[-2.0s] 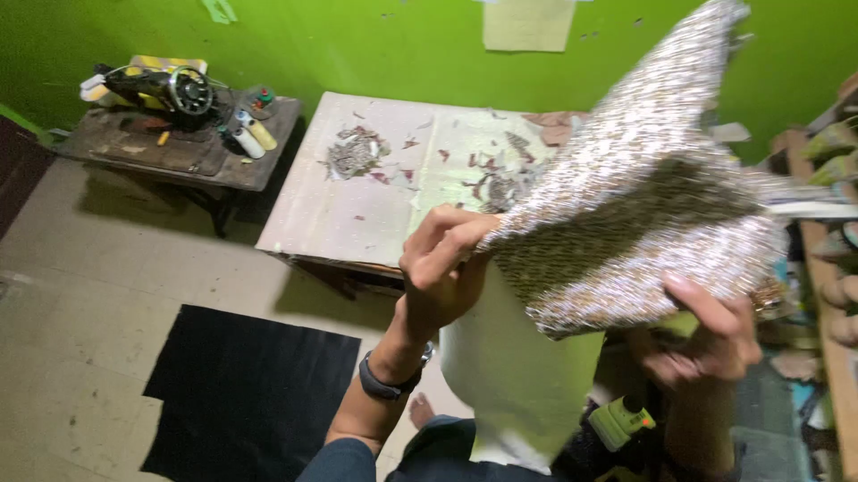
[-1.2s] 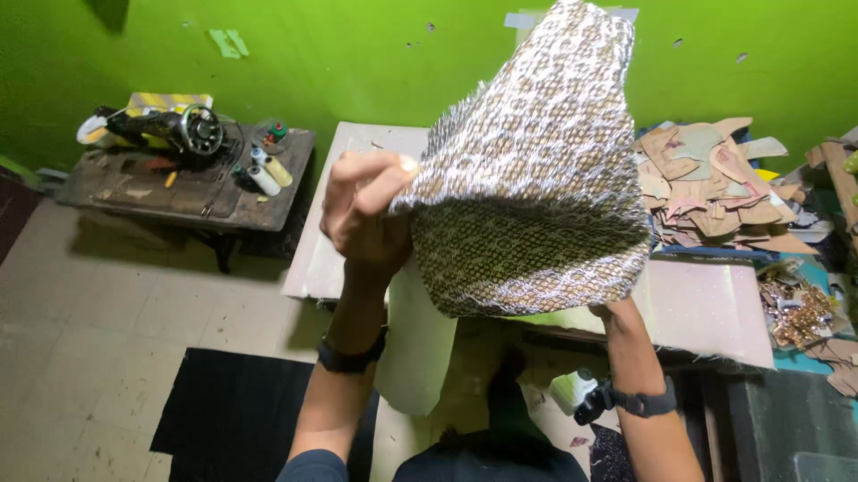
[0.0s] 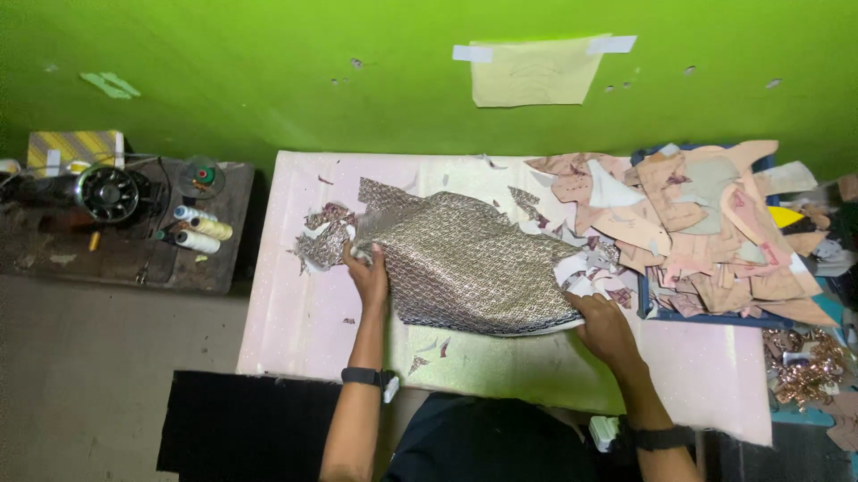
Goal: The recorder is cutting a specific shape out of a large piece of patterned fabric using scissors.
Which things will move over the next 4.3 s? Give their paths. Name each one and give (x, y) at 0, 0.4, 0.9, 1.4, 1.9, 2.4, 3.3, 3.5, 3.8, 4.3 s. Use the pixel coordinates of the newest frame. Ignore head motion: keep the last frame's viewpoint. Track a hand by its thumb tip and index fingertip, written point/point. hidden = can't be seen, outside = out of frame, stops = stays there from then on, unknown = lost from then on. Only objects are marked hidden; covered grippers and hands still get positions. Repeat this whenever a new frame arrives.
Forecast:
large gold patterned fabric: (469, 264) (470, 266) (455, 268) (570, 254) (558, 242) (533, 241) (505, 233) (505, 231) (522, 232) (536, 235)
left hand: (376, 243)/(358, 238) (397, 292)/(386, 288) (378, 288)/(378, 281) (366, 201)/(366, 190) (472, 309)/(458, 250) (459, 326)/(469, 298) (471, 326)/(473, 305) (458, 308)/(468, 296) (435, 283)/(419, 261) (432, 285)/(399, 256)
right hand: (581, 322)/(565, 286) (570, 290)/(582, 267) (556, 248)/(565, 239) (835, 282)/outside (645, 295)/(719, 301) (615, 293)/(645, 274) (545, 306)/(561, 265) (555, 309)/(561, 266) (561, 294)/(571, 269) (487, 297)/(500, 262)

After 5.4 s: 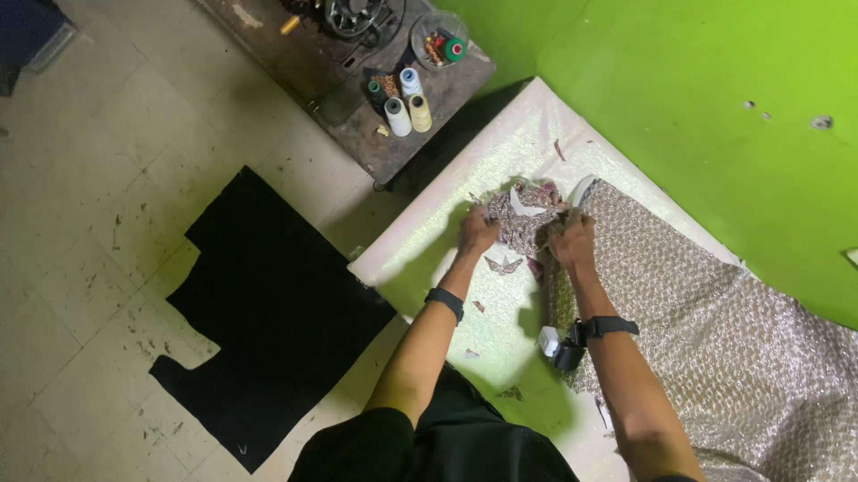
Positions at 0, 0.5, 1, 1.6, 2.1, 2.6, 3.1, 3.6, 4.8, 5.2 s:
large gold patterned fabric: (717, 355) (717, 355) (717, 355) (727, 350) (773, 368) (764, 366) (768, 372) (829, 421) (823, 406) (772, 392)
pile of cut fabric pieces: (520, 217) (480, 224) (449, 212) (456, 205) stops
small pink pattern template: hidden hidden hidden hidden hidden hidden hidden outside outside (626, 407)
left hand: (500, 222)/(486, 216) (448, 234)/(439, 228) (433, 240)/(417, 238) (591, 318)/(580, 305) (620, 276)/(599, 256) (660, 397)/(694, 361) (687, 409)/(703, 391) outside outside/(779, 481) (635, 387)/(627, 384)
right hand: (554, 224)/(573, 211) (503, 223)/(517, 208) (511, 249)/(525, 217) (616, 363)/(626, 343) (662, 367)/(666, 350) (752, 462)/outside (741, 469)/(775, 450) outside outside (728, 465)/(714, 428)

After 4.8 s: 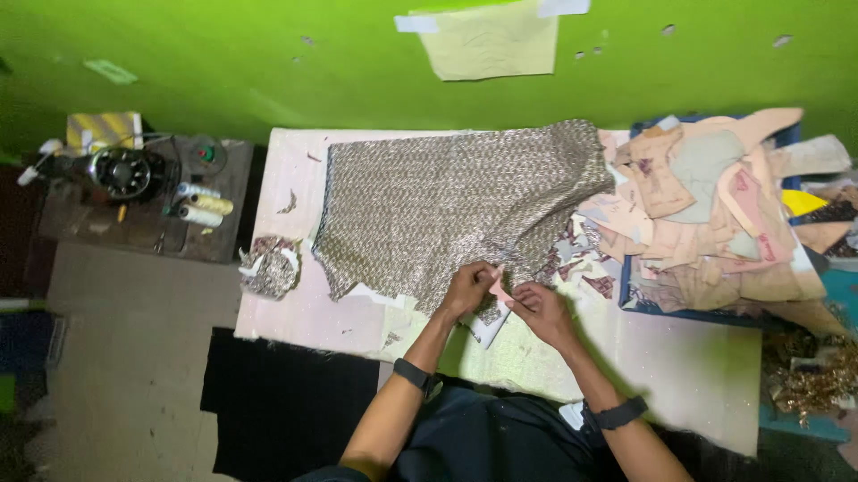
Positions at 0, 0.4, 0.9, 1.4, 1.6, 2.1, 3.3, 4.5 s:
large gold patterned fabric: (456, 208) (438, 226) (414, 227) (386, 225) (383, 220) (414, 222) (428, 231) (474, 224)
small pink pattern template: (500, 288) (399, 316) (324, 310) (322, 280) (312, 291) (353, 284) (356, 279) (324, 201)
left hand: (496, 277)/(496, 279) (389, 298)/(390, 300) (318, 297)/(322, 299) (312, 281)/(312, 280) (289, 267)/(260, 263) (293, 290)/(289, 280) (280, 312)/(261, 295) (313, 196)/(321, 190)
right hand: (509, 303)/(514, 294) (446, 300)/(416, 282) (507, 347)/(496, 318) (319, 291)/(328, 289) (313, 298)/(314, 286) (351, 297)/(356, 292) (358, 280)/(361, 275) (339, 204)/(342, 187)

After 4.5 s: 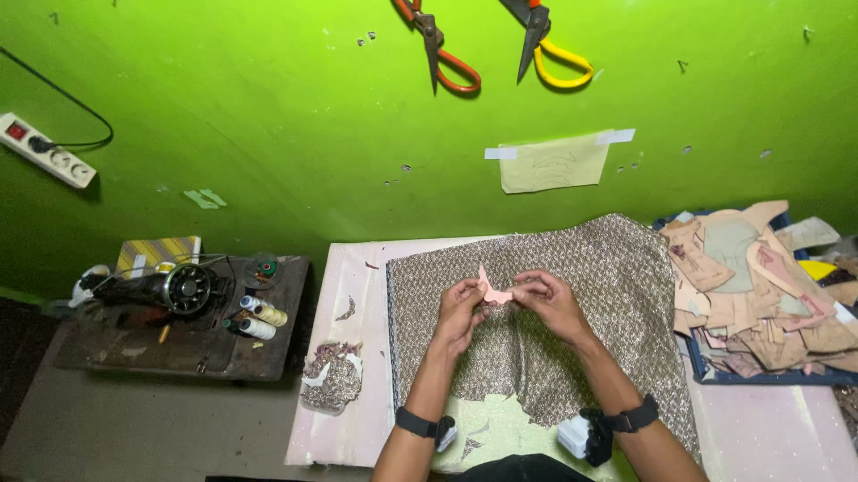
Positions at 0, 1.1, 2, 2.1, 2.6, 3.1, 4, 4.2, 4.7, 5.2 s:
small pink pattern template: (495, 292) (516, 298) (459, 378) (470, 388) (460, 427) outside outside outside outside (637, 472)
scissors with yellow and red handles: (540, 33) (587, 31) (555, 309) (547, 329) (455, 408) (403, 461) outside outside outside (702, 461)
left hand: (483, 288)/(487, 284) (509, 298)/(506, 291) (450, 377)/(451, 373) (460, 379)/(459, 374) (446, 428)/(447, 419) (406, 481)/(406, 474) outside outside outside (576, 446)/(570, 439)
right hand: (516, 293)/(513, 279) (593, 83)/(624, 54) (573, 337)/(569, 334) (561, 359)/(558, 357) (472, 435)/(472, 435) outside/(427, 471) outside outside outside outside/(680, 479)

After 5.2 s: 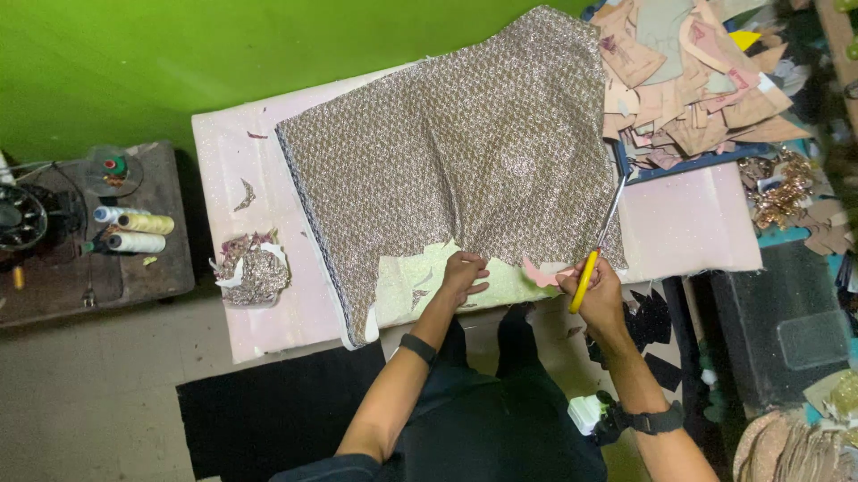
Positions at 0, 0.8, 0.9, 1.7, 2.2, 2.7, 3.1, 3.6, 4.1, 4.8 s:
small pink pattern template: (539, 274) (593, 243) (590, 241) (538, 240) (508, 237) (505, 239) stops
scissors with yellow and red handles: (594, 252) (637, 211) (629, 208) (563, 207) (533, 205) stops
left hand: (486, 264)/(481, 259) (504, 260)/(489, 263) (504, 261)/(499, 261) (505, 245)/(507, 242) (489, 228)/(506, 224) (499, 234)/(499, 231) (496, 231)/(492, 232) (503, 234)/(498, 229) (503, 237)/(493, 230) (504, 238)/(489, 232)
right hand: (559, 278)/(575, 269) (613, 240)/(624, 225) (609, 239)/(619, 222) (563, 238)/(564, 216) (531, 238)/(535, 216) stops

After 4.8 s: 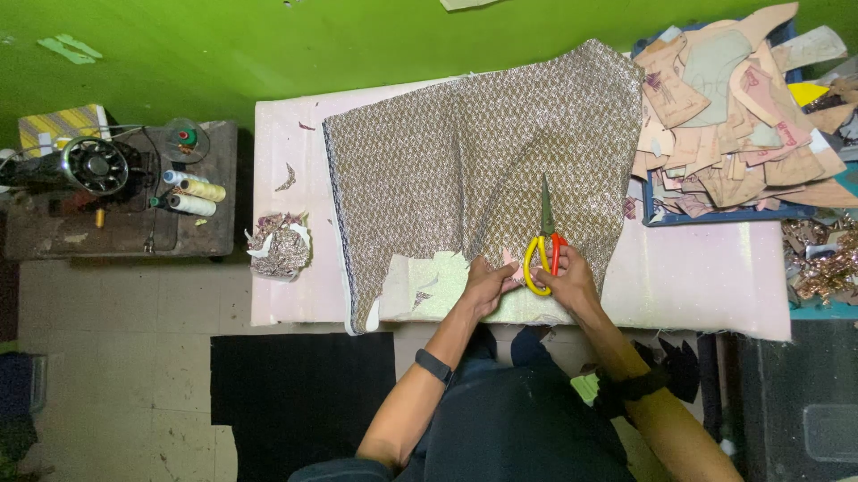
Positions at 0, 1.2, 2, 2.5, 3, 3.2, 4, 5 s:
large gold patterned fabric: (485, 174) (481, 172) (486, 174) (487, 173) (487, 173) (483, 173) (473, 188) (472, 191)
scissors with yellow and red handles: (546, 237) (555, 244) (553, 244) (553, 244) (560, 251) (573, 279) (573, 334) (545, 315)
left hand: (515, 265)/(503, 256) (512, 266)/(512, 257) (480, 240)/(510, 245) (511, 259)/(514, 258) (517, 273)/(514, 262) (515, 270)/(513, 260) (518, 263)/(516, 253) (519, 257)/(511, 247)
right hand: (536, 271)/(549, 253) (538, 267)/(550, 255) (541, 272)/(552, 257) (542, 272)/(553, 256) (545, 270)/(554, 266) (563, 289)/(564, 298) (546, 351)/(548, 353) (564, 309)/(522, 341)

